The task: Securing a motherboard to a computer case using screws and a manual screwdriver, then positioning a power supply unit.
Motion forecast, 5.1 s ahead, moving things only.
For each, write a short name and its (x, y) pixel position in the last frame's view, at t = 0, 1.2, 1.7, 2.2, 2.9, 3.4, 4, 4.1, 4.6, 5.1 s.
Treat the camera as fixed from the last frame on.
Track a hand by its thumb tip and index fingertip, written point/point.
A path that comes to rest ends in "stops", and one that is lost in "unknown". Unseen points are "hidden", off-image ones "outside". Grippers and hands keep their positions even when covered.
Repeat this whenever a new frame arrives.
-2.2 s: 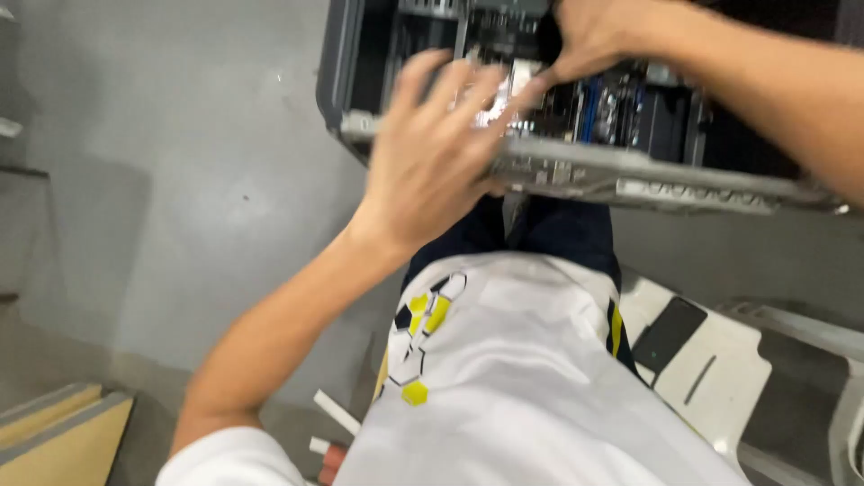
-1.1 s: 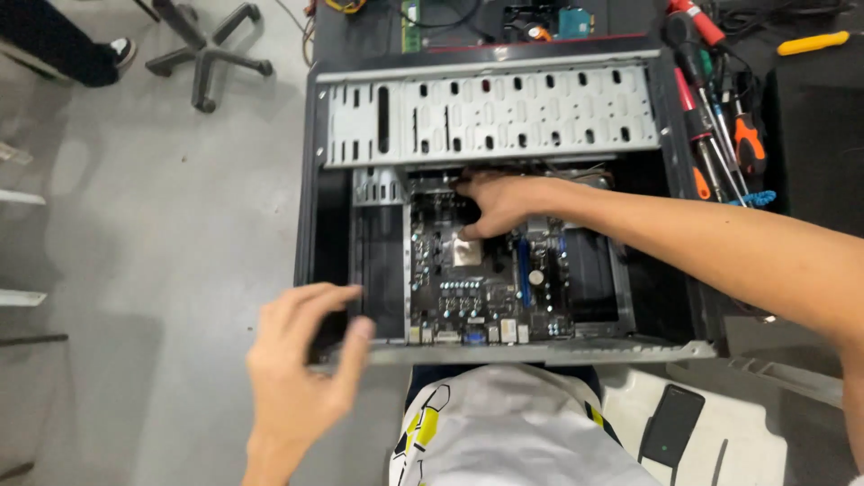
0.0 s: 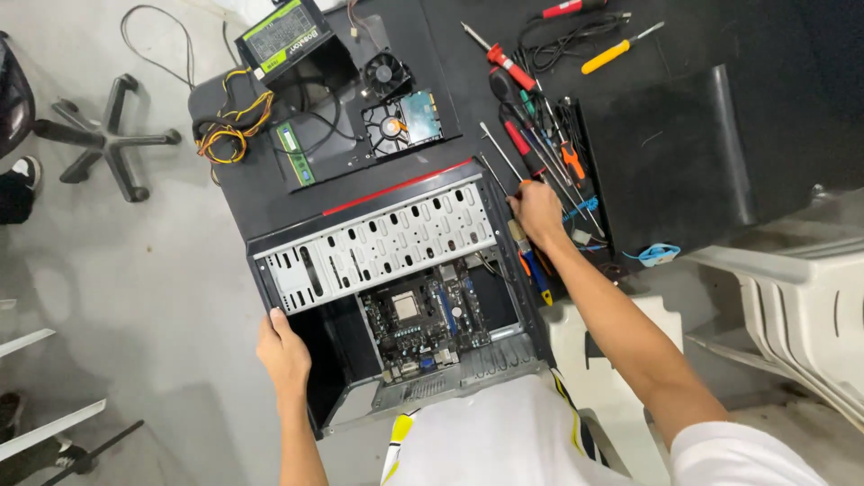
large orange and black screwdriver: (510, 200) (524, 244) (609, 274) (611, 275) (544, 334) (465, 419) (443, 404) (418, 411) (463, 392) (472, 358)
small metal screw: hidden hidden hidden hidden (325, 262) (264, 382) (297, 353) (307, 343) (354, 334) (377, 330)
left hand: (273, 311)/(283, 317) (241, 279)/(219, 264) (357, 157)/(361, 154) (349, 152)/(353, 154) (321, 270)/(326, 260) (254, 389)/(264, 373) (289, 360)/(297, 344) (295, 349)/(303, 333) (345, 345)/(355, 329) (368, 337)/(377, 325)
right hand: (513, 200)/(520, 199) (531, 275)/(543, 264) (617, 316)/(640, 306) (617, 316)/(639, 309) (577, 369)/(589, 339) (501, 460)/(501, 426) (489, 434)/(483, 390) (476, 478)/(475, 383) (479, 405)/(511, 376) (443, 372)/(457, 326)

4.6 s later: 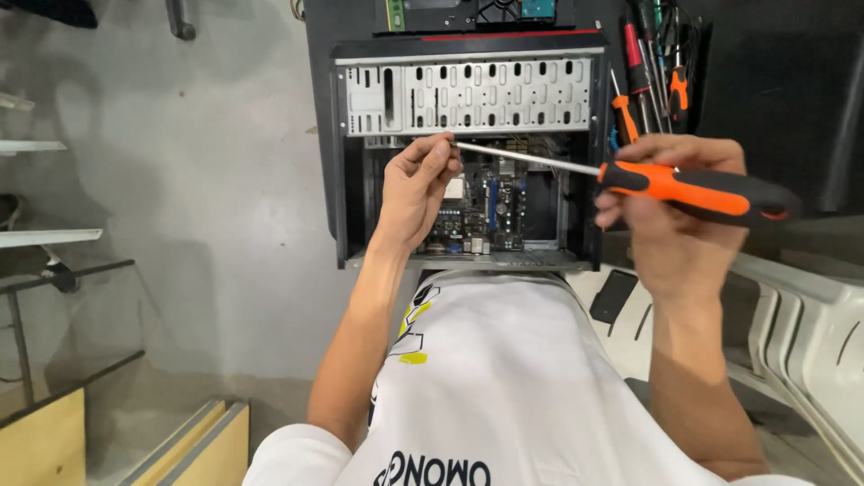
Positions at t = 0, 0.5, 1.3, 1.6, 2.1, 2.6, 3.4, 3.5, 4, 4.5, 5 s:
large orange and black screwdriver: (603, 173) (615, 151) (628, 128) (636, 135) (560, 159) (559, 173) (412, 207) (407, 213) (411, 215) (413, 224) (391, 242)
small metal screw: (452, 143) (468, 155) (480, 164) (503, 179) (492, 197) (492, 204) hidden hidden hidden hidden hidden
left hand: (441, 150)/(453, 140) (457, 159)/(469, 152) (467, 165)/(483, 162) (434, 176)/(435, 168) (412, 175)/(416, 166) (433, 158)/(434, 142) (437, 164)/(442, 153) stops
right hand: (625, 180)/(669, 162) (575, 161)/(614, 110) (556, 143)/(560, 142) (567, 150)/(571, 151) (521, 173)/(525, 178) (535, 176)/(542, 173) (406, 218)/(395, 224) (405, 221)/(395, 226) (411, 221)/(398, 227) (425, 234)/(405, 220) (388, 241)/(378, 241)

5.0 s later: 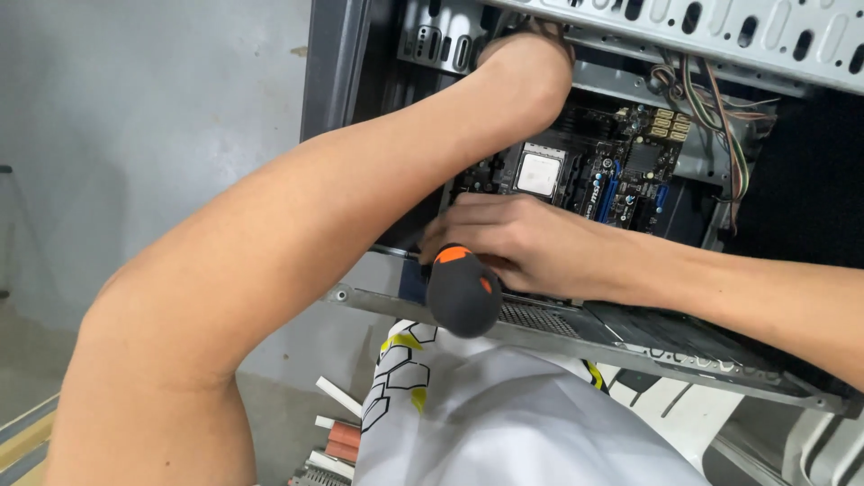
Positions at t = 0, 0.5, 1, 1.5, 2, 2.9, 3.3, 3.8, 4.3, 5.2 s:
large orange and black screwdriver: (455, 267) (468, 244) (447, 262) (455, 270) (462, 270) (485, 268) (473, 282) (457, 300) (440, 320) (434, 282)
black motherboard: (562, 192) (563, 191) (562, 189) (566, 193) (574, 205) stops
left hand: (523, 121)/(536, 99) (522, 117)/(537, 89) (521, 117)/(539, 89) (518, 130)/(526, 101) (657, 356)/(560, 422) (578, 295)/(516, 377) (628, 426)/(487, 423) (661, 454)/(488, 424) (641, 447)/(597, 343) (509, 473)/(486, 344)
right hand: (450, 266)/(423, 257) (485, 249)/(422, 245) (493, 254)/(425, 253) (468, 258)/(469, 252) (476, 266)/(492, 271) (449, 283)/(420, 257) (469, 253)/(462, 266) (449, 265)/(464, 262) (450, 276)/(445, 262) (446, 273)/(460, 266)

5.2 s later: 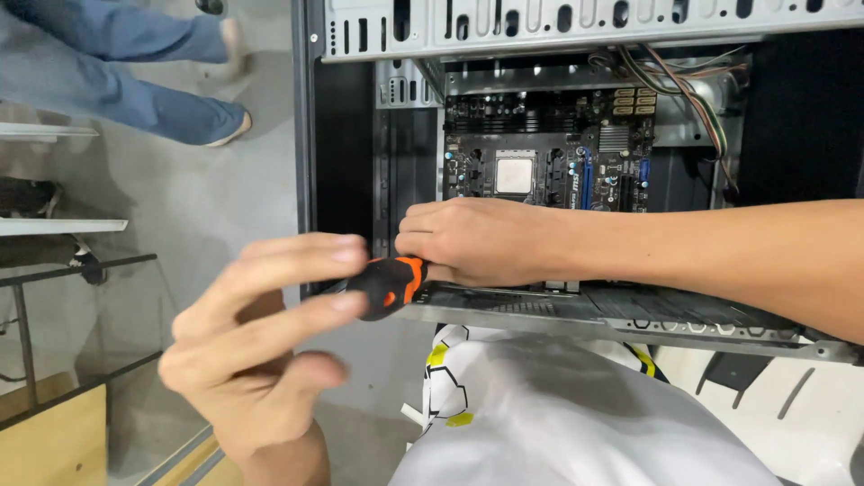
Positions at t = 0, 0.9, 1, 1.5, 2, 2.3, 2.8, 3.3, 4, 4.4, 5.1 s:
large orange and black screwdriver: (402, 281) hidden hidden outside outside outside hidden hidden hidden hidden hidden
left hand: (337, 374)/(353, 301) (475, 189)/(435, 196) (495, 187)/(458, 212) outside outside outside unknown

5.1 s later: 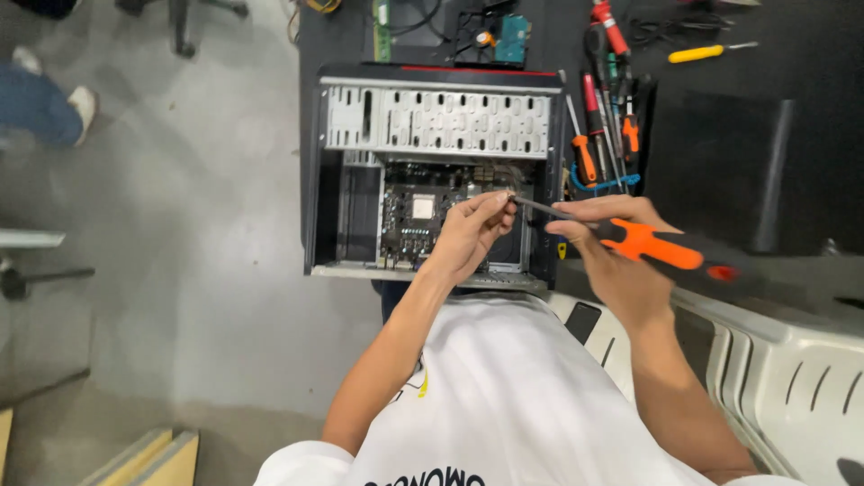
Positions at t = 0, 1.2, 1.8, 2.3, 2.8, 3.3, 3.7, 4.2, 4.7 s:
large orange and black screwdriver: (597, 228) (468, 254) (472, 252) (484, 250) (488, 243) (483, 213) (495, 185) stops
small metal screw: (512, 197) (449, 173) (447, 166) (460, 174) (463, 178) (458, 171) (456, 167) (463, 182) hidden
left hand: (503, 198)/(513, 194) (443, 170)/(460, 174) (439, 162)/(453, 164) (453, 174)/(468, 174) (456, 175)/(470, 176) (449, 165)/(458, 166) (451, 165)/(457, 168) (458, 177)/(464, 186) (444, 198)/(436, 177)
right hand: (550, 222)/(578, 219) (436, 216)/(457, 228) (440, 220)/(459, 235) (450, 217)/(465, 229) (457, 217)/(471, 230) (454, 194)/(464, 192) (468, 174)/(481, 175) (470, 180)/(485, 181) (475, 182)/(481, 182)

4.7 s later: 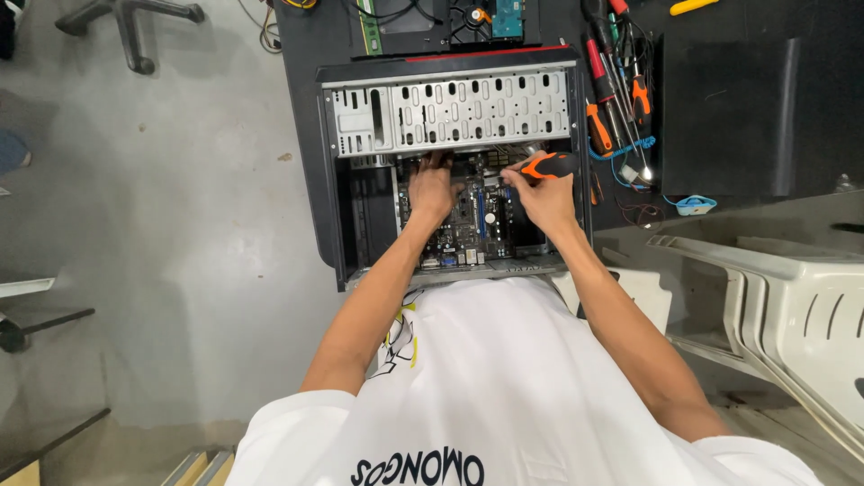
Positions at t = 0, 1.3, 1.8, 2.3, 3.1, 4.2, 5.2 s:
large orange and black screwdriver: (527, 167) (516, 167) (513, 167) (517, 169) (513, 168) (500, 157) (501, 174)
left hand: (461, 187)/(450, 166) (461, 191)/(448, 176) (462, 188)/(452, 170) (478, 187)/(478, 185) (479, 187)/(478, 183) (526, 168)/(525, 145) (519, 158)/(517, 158)
right hand: (504, 169)/(511, 168) (496, 170)/(502, 165) (496, 169)/(501, 164) (496, 172)/(502, 168) (492, 175)/(498, 170) (488, 167)/(492, 165) (491, 170)/(497, 179)

